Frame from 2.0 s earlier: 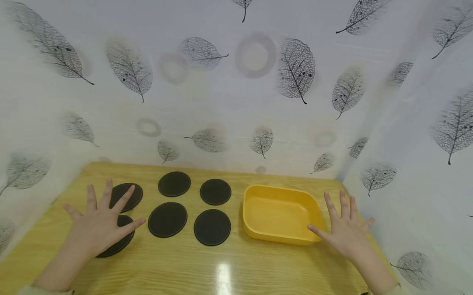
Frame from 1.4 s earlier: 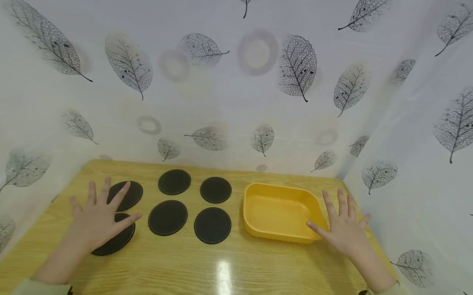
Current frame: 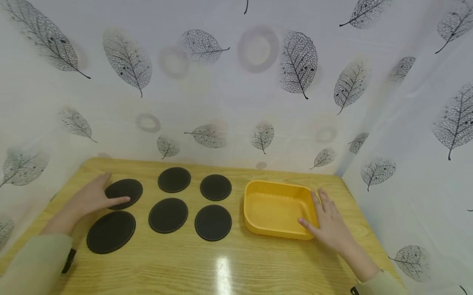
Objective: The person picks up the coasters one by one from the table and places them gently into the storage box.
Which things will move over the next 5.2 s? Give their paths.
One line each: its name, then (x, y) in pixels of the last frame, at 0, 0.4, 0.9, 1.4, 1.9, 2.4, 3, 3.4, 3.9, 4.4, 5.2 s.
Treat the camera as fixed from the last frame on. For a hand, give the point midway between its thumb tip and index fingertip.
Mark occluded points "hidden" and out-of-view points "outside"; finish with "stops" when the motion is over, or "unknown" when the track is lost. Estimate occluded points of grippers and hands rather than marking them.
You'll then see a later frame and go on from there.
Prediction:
round black coaster: (123, 193) (124, 193) (124, 192) (128, 190) (146, 183) (178, 182) (218, 183) (248, 191) (270, 203) (269, 212) (267, 214)
left hand: (117, 185) (119, 192) (120, 192) (122, 190) (142, 184) (174, 181) (215, 182) (245, 189) (269, 201) (271, 210) (271, 208)

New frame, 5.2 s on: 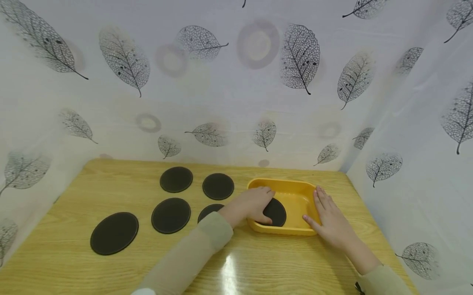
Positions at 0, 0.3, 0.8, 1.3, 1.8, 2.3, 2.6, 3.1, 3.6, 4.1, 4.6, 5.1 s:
round black coaster: (176, 179) (176, 179) (176, 179) (176, 179) (176, 179) (176, 179) (176, 179) (177, 179) (178, 177) (185, 173) (205, 171) (228, 178)
left hand: (274, 207) (270, 201) (244, 183) (210, 172) (187, 169) (178, 174) (175, 177) (175, 179) (174, 177) (181, 172) (202, 171) (226, 177)

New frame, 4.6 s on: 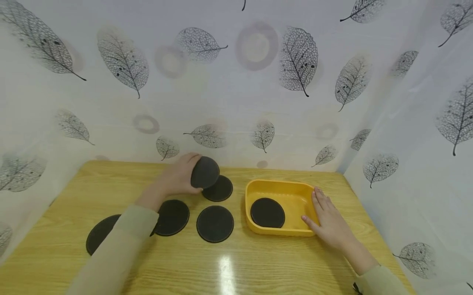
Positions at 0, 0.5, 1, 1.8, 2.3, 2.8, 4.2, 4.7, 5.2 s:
round black coaster: (205, 173) (228, 179) (258, 189) (270, 208) (268, 212) stops
left hand: (201, 173) (225, 178) (256, 188) (271, 206) (269, 208) (270, 209) (234, 180) (220, 183) (218, 187)

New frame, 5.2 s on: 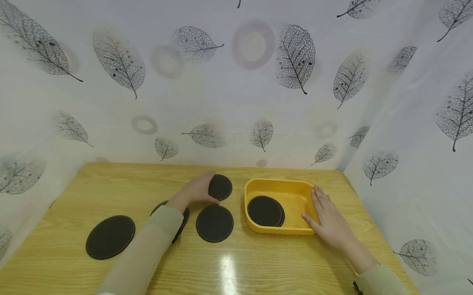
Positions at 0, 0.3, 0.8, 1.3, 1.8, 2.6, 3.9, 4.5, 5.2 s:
round black coaster: (218, 188) (218, 188) (218, 187) (218, 184) (230, 180) (261, 190) (268, 210) stops
left hand: (217, 187) (217, 186) (217, 186) (217, 183) (227, 179) (259, 190) (270, 208) (271, 206) (263, 203)

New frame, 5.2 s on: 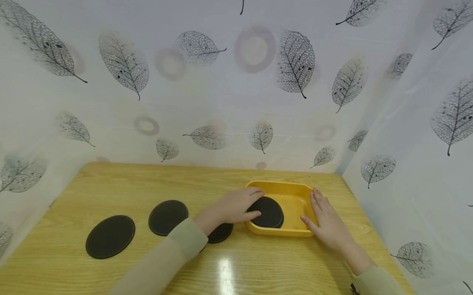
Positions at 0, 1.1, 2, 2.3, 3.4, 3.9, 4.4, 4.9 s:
round black coaster: (220, 232) (220, 232) (220, 232) (215, 226) (222, 211) (241, 204) (265, 205) (271, 208)
left hand: (262, 204) (217, 216) (210, 225) (211, 224) (217, 209) (238, 202) (262, 203) (269, 205)

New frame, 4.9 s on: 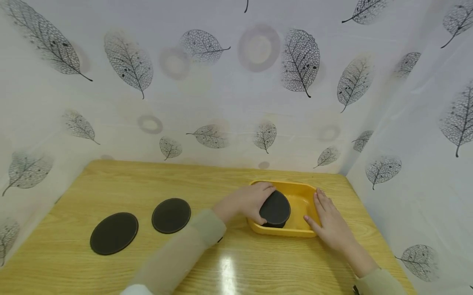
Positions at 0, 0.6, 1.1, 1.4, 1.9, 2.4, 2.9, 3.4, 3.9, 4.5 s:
left hand: (272, 205) (270, 209) (270, 210) (271, 207) (260, 204) (228, 203) (193, 202) (174, 208) (172, 216) (172, 215)

